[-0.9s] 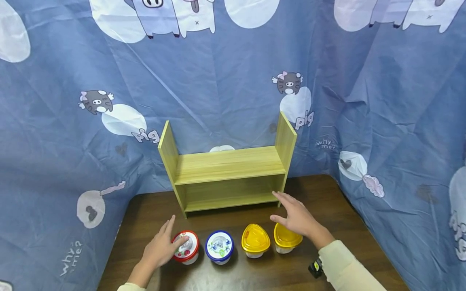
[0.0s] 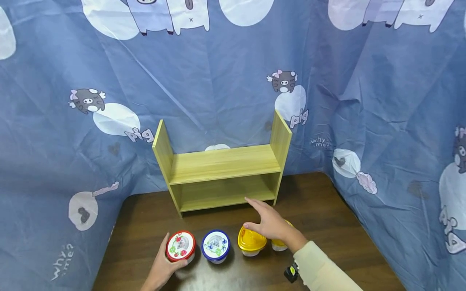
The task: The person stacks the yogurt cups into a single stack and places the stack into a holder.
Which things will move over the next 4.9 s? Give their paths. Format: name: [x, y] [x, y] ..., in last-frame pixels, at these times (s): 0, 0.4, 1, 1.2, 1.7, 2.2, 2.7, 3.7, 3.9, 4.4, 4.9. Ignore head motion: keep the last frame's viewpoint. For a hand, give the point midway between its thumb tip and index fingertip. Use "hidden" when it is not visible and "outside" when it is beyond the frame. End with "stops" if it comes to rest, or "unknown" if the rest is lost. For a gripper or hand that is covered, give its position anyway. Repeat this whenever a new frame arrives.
blue-lidded yogurt cup: [216, 247] [216, 247] [216, 247] [216, 247] [214, 246] [214, 246] [215, 246] [209, 236] [207, 233] [202, 227] [190, 227]
right hand: [241, 208] [224, 219] [213, 230] [212, 231] [210, 238] [210, 241] [213, 240] [206, 228] [205, 226] [200, 220] [187, 220]

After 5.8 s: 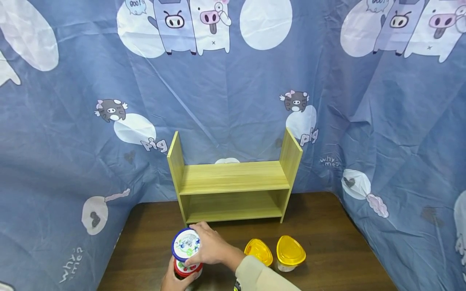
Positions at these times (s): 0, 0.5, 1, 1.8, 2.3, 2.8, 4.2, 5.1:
right hand: [187, 240] [187, 241] [185, 241] [212, 223] [234, 226] [246, 236] [249, 249] [250, 249]

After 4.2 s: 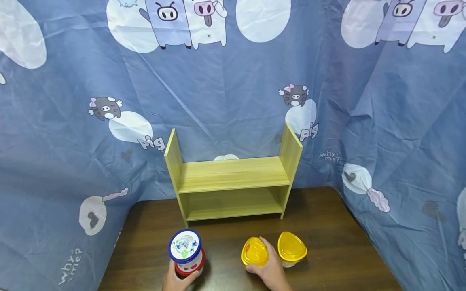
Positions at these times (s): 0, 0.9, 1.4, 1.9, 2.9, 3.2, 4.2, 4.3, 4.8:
yellow triangular-lidded yogurt cup: [255, 254] [255, 254] [254, 253] [251, 250] [242, 238] [241, 234] [234, 227] [233, 227] [230, 225]
right hand: [250, 246] [250, 246] [250, 243] [247, 241] [239, 229] [236, 225] [229, 219] [229, 219] [226, 216]

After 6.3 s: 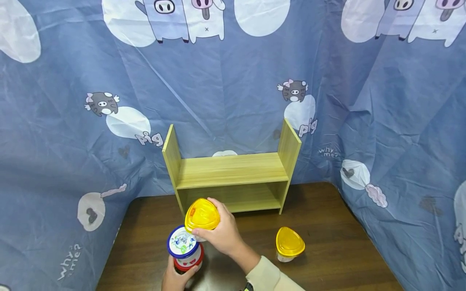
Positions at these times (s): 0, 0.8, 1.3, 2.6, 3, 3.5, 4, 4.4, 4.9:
yellow triangular-lidded yogurt cup: [202, 219] [187, 221] [181, 226] [178, 229] stops
right hand: [200, 210] [186, 211] [181, 215] [178, 217] [177, 220] [176, 220] [179, 220] [199, 214] [227, 221]

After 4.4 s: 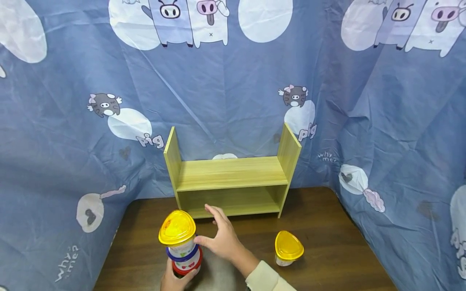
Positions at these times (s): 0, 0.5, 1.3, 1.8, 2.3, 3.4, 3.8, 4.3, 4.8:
yellow triangular-lidded yogurt cup: [288, 248] [288, 248] [288, 248] [286, 248] [284, 247] [275, 245] [272, 238] [266, 232] [264, 228]
right hand: [199, 217] [227, 223] [273, 225] [279, 234] [276, 237] [270, 234] [267, 229] [261, 224] [259, 220]

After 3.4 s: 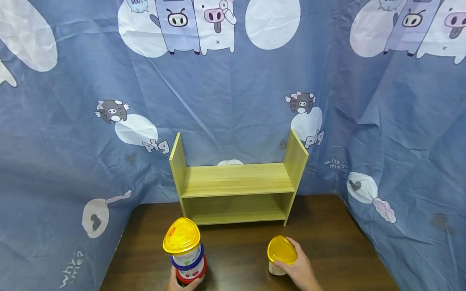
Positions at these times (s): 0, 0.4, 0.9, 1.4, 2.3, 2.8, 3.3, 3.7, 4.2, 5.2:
yellow triangular-lidded yogurt cup: [281, 255] [278, 247] [272, 242] [270, 238] [266, 231] [262, 227] [257, 220] [252, 219] [241, 213] [226, 209]
right hand: [275, 243] [273, 237] [267, 233] [264, 228] [261, 221] [257, 217] [252, 210] [247, 208] [236, 202] [222, 197]

